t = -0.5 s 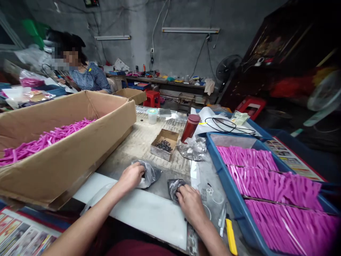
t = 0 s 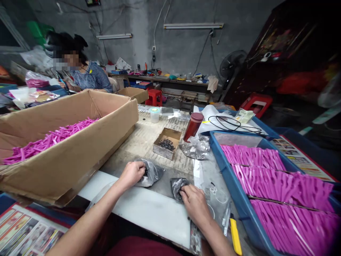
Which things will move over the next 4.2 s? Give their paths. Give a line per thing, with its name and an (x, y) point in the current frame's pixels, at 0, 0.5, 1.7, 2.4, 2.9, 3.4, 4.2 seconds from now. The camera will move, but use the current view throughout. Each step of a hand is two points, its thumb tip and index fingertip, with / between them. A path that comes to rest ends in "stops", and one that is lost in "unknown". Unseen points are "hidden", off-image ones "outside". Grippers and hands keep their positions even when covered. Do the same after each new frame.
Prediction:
small black plastic part: hidden (157, 174) (182, 194) (182, 194) (183, 194) (183, 195) (180, 193)
left hand: (143, 169)/(146, 172) (158, 175)/(157, 172) (185, 197)/(182, 199) (183, 194)/(181, 196) (182, 195)/(182, 197) (182, 196)/(182, 199) (179, 194)/(181, 197)
right hand: (183, 191)/(181, 194) (186, 191)/(182, 191) (185, 193)/(184, 196) (187, 195)/(185, 200) (187, 194)/(185, 201) (186, 194)/(186, 203) (184, 193)/(180, 199)

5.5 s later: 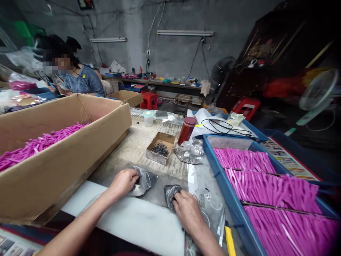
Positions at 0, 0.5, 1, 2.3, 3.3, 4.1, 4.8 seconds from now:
small black plastic part: hidden hidden hidden (146, 181) (168, 196) (178, 199) (176, 200)
left hand: (138, 176)/(139, 181) (138, 180)/(140, 184) (139, 181)/(140, 186) (147, 180)/(146, 182) (170, 198)/(168, 199) (180, 202)/(177, 201) (176, 200)/(175, 202)
right hand: (176, 201)/(174, 202) (176, 199)/(174, 203) (177, 199)/(175, 202) (181, 200)/(178, 202) (182, 201)/(181, 204) (181, 201)/(178, 202) (181, 204)/(176, 199)

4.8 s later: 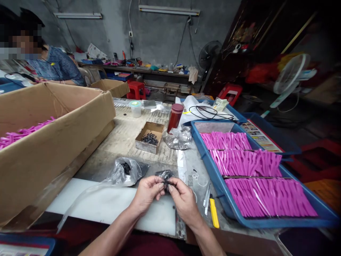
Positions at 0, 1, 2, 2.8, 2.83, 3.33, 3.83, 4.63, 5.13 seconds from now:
small black plastic part: (165, 184) (166, 186) (165, 186) (160, 175) (159, 172) (147, 134) hidden hidden hidden
left hand: (165, 184)/(164, 186) (166, 187)/(165, 191) (165, 186)/(164, 188) (161, 176)/(159, 178) (160, 173)/(158, 176) (148, 135)/(149, 135) (126, 171)/(127, 176) (129, 173)/(129, 176) (126, 169)/(129, 173)
right hand: (170, 187)/(166, 184) (169, 189)/(167, 187) (166, 187)/(167, 192) (169, 182)/(168, 186) (170, 182)/(168, 185) (168, 185)/(165, 188) (168, 184)/(165, 186) (168, 184)/(165, 187) (172, 185)/(165, 181)

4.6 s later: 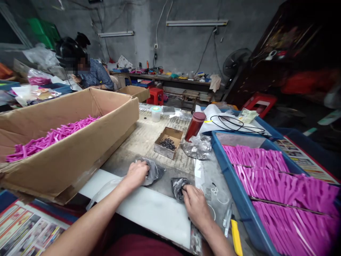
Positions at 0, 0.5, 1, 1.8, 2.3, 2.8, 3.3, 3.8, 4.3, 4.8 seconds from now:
small black plastic part: hidden hidden (152, 169) (166, 176) (178, 186) (183, 191) stops
left hand: (147, 172)/(147, 176) (146, 168)/(148, 172) (153, 168)/(150, 169) (168, 178)/(166, 176) (180, 187)/(178, 186) (183, 191)/(181, 191) (181, 192)/(182, 187) (181, 193)/(181, 190) stops
right hand: (185, 191)/(182, 194) (189, 193)/(181, 187) (188, 193)/(183, 189) (188, 192)/(184, 189) (188, 194)/(183, 188) (189, 195)/(183, 190) (186, 196)/(183, 191) (185, 197)/(183, 193) stops

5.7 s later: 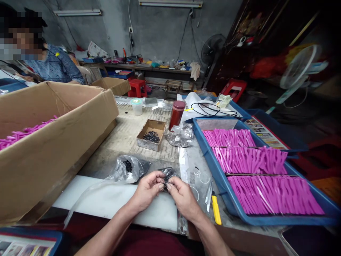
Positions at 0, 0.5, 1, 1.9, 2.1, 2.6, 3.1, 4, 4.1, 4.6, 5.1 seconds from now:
small black plastic part: (165, 183) (165, 182) (147, 130) hidden hidden hidden hidden hidden hidden hidden hidden
small black plastic part: hidden hidden hidden hidden hidden hidden (148, 172) (169, 180) (169, 180) (168, 181) (168, 184)
left hand: (165, 185)/(165, 178) (165, 184)/(165, 177) (148, 132)/(148, 126) (129, 168)/(132, 172) (130, 169)/(132, 172) (130, 167)/(131, 169) (148, 173)/(147, 173) (169, 181)/(169, 182) (170, 181)/(169, 182) (170, 184)/(168, 186) (170, 183)/(168, 186)
right hand: (169, 185)/(169, 190) (169, 183)/(167, 187) (170, 181)/(165, 181) (168, 182)/(166, 185) (169, 182)/(166, 185) (171, 181)/(169, 184) (172, 181)/(167, 175) (172, 180)/(171, 182) (171, 180)/(171, 182) (171, 182)/(170, 184) (172, 183)/(171, 188)

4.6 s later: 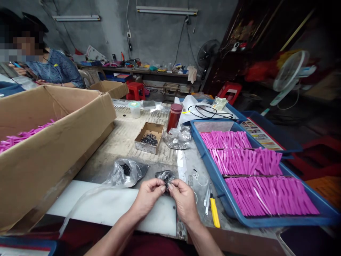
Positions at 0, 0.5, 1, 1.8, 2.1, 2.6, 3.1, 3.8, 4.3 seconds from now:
small black plastic part: (166, 185) (166, 187) (167, 185) (167, 186) (167, 187) (167, 189) (167, 187) (148, 145) hidden
left hand: (168, 187)/(166, 190) (168, 187)/(166, 190) (167, 187)/(166, 187) (167, 189)/(166, 189) (166, 189)/(166, 191) (166, 191)/(167, 193) (165, 189)/(167, 192) (149, 146)/(149, 148) (127, 166)/(129, 170)

